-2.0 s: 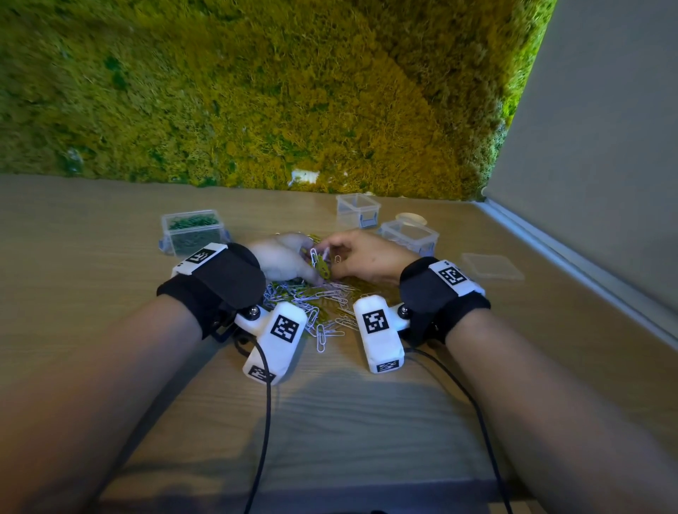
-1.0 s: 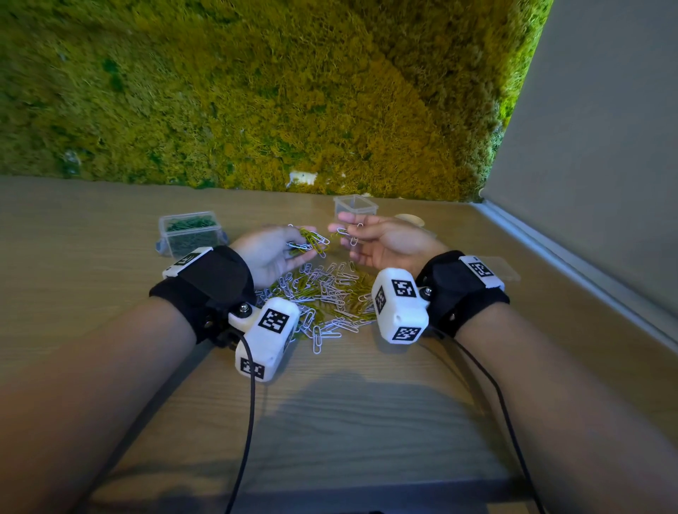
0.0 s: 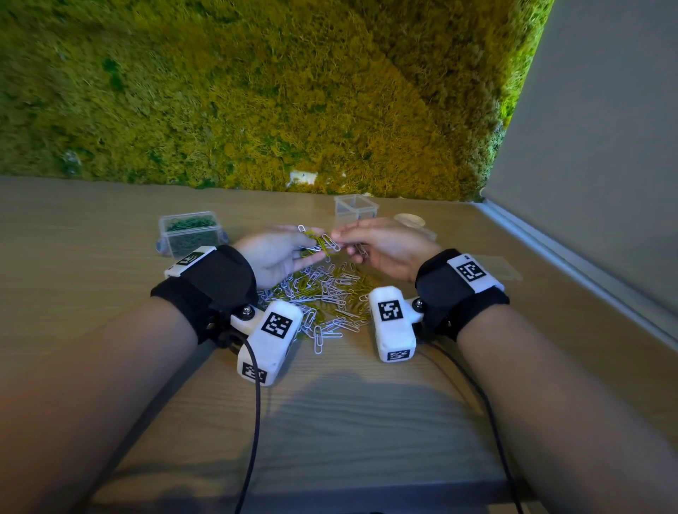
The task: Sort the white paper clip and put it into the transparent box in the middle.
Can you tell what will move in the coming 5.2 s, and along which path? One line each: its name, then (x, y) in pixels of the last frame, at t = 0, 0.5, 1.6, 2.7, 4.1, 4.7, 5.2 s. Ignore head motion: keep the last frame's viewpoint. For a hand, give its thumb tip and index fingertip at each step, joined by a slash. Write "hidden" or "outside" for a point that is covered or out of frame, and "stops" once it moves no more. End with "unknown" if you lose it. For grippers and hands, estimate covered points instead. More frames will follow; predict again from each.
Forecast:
left hand: (316, 243)/(328, 236) (312, 236)/(324, 228) (318, 237)/(337, 227) (319, 236)/(335, 232) (316, 243)/(336, 230) (310, 234)/(333, 219) (314, 253)/(308, 252)
right hand: (333, 241)/(332, 238) (353, 226)/(358, 226) (335, 242)/(331, 250) (328, 247)/(336, 246) (335, 238)/(332, 234) (361, 215)/(367, 212) (327, 276)/(321, 266)

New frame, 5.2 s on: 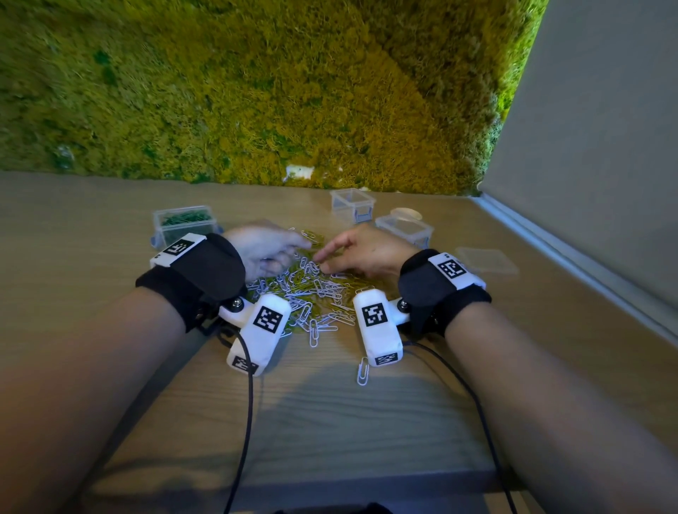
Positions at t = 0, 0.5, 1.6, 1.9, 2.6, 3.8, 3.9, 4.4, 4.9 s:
bunch of white paper clips: hidden hidden (275, 236) (282, 244) (296, 261) (285, 242) (269, 235) (275, 247) (282, 249)
left hand: (310, 247)/(304, 246) (307, 272)/(302, 273) (287, 208)/(294, 220) (309, 263)/(309, 264) (309, 255)/(294, 258) (297, 224)/(308, 224) (281, 223)/(281, 219) (304, 220)/(304, 233) (313, 274)/(304, 268)
right hand: (323, 270)/(317, 260) (326, 245)/(324, 243) (340, 260)/(351, 265) (349, 249)/(359, 248) (343, 273)/(342, 272) (323, 237)/(322, 231) (317, 273)/(306, 250) (340, 262)/(334, 256) (344, 254)/(335, 245)

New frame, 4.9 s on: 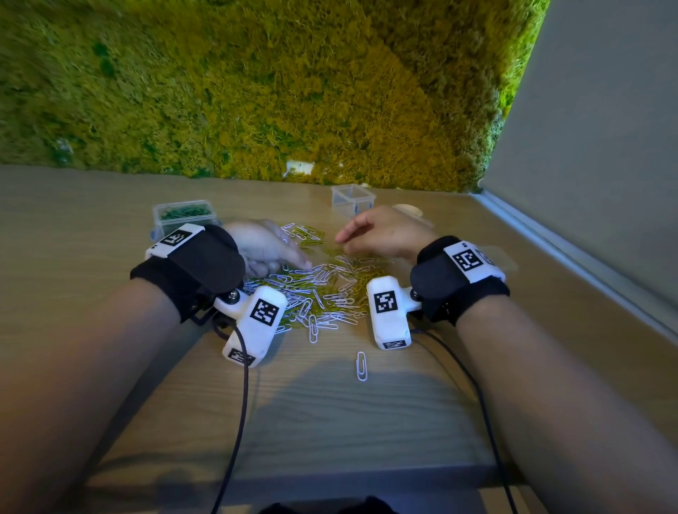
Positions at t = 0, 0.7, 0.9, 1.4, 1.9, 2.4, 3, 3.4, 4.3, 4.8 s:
bunch of white paper clips: (282, 244) (292, 246) (298, 262) (297, 253) (281, 254) (281, 248) (280, 259) (284, 248) (288, 247) (292, 248)
left hand: (313, 270)/(303, 264) (314, 283)/(298, 277) (308, 255)/(295, 258) (314, 229)/(330, 240) (309, 228)/(306, 226) (306, 223)/(313, 235) (327, 230)/(316, 237) (304, 227)/(308, 236) (310, 278)/(304, 273) (308, 239)/(301, 253)
right hand: (344, 249)/(335, 241) (318, 280)/(315, 278) (320, 280)/(319, 278) (322, 217)/(323, 211) (338, 277)/(344, 264) (333, 243)/(332, 237) (328, 236)/(321, 230) (330, 226)/(322, 224) (331, 274)/(330, 268) (334, 262)/(345, 268)

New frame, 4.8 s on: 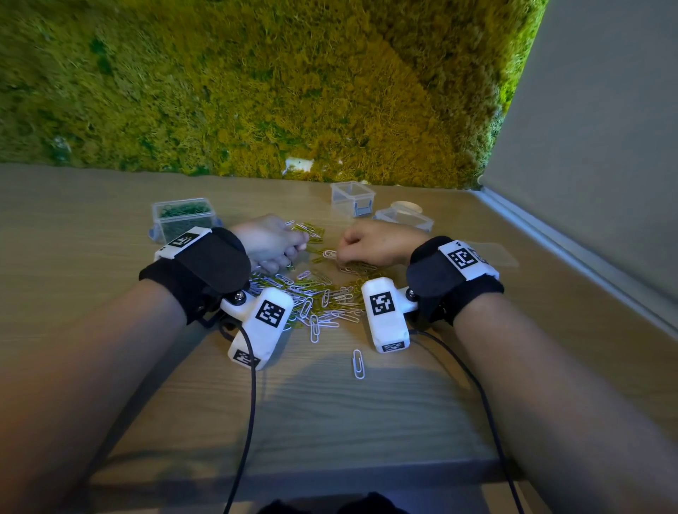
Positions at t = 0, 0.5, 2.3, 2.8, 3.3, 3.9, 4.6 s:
left hand: (308, 237)/(301, 250) (311, 218)/(336, 237) unknown
right hand: (334, 259)/(345, 265) (319, 224)/(320, 228) (340, 271)/(353, 269) (340, 225)/(342, 226) (363, 244)/(353, 241) (367, 257)/(371, 261) (364, 241)/(357, 248)

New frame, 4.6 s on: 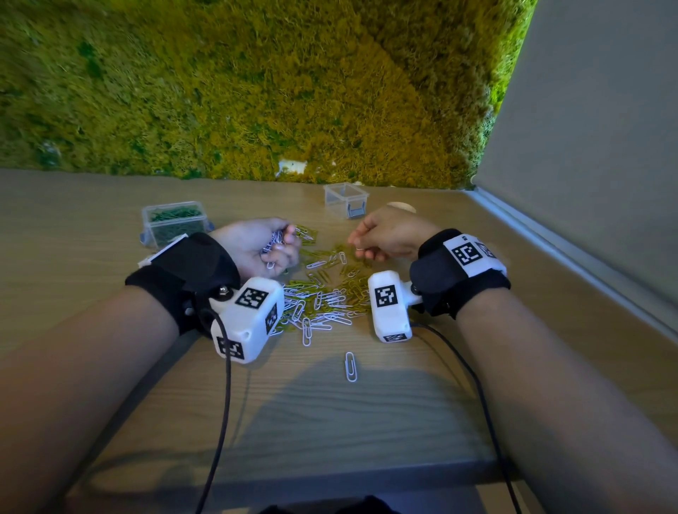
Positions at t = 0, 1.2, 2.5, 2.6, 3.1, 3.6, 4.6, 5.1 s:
bunch of white paper clips: (272, 245) (286, 241) (287, 245) (288, 248) (288, 245) (297, 247) (289, 247) (289, 248)
left hand: (294, 223)/(290, 231) (315, 269)/(301, 266) (319, 278)/(309, 270) (319, 278)/(308, 274) (309, 233)/(301, 236) (319, 229)/(321, 238) (327, 228)/(323, 225) (325, 231)/(321, 229)
right hand: (357, 242)/(350, 250) (351, 212)/(351, 211) (335, 259)/(341, 253) (354, 270)/(346, 262) (352, 237)/(359, 237) (346, 227)/(347, 227) (337, 202)/(341, 205) (339, 207)/(339, 209)

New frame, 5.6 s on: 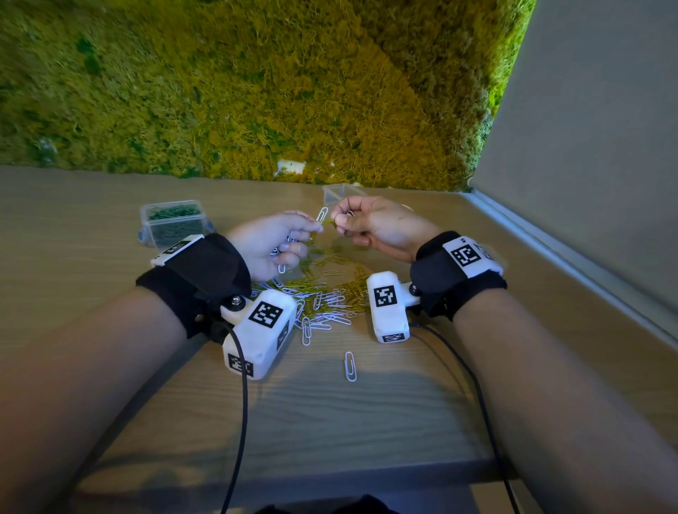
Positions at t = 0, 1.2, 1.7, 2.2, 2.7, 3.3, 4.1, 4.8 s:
bunch of white paper clips: (283, 247) (282, 250) (296, 236) (306, 245) (422, 184) (389, 233) (389, 233) hidden
small tangle of paper clips: hidden hidden hidden hidden hidden hidden (337, 257) (354, 260)
left hand: (319, 226)/(318, 227) (310, 202)/(309, 224) (305, 176)/(308, 195) (325, 186)/(336, 195) (346, 237)/(357, 221) (330, 298)/(354, 272) (336, 268)/(333, 259) (336, 253)/(332, 249)
right hand: (339, 221)/(336, 220) (323, 219)/(319, 221) (298, 218)/(290, 224) (301, 225)/(286, 218) (429, 176)/(416, 171) (396, 202)/(393, 207) (406, 259)/(388, 258) (358, 248)/(358, 252)

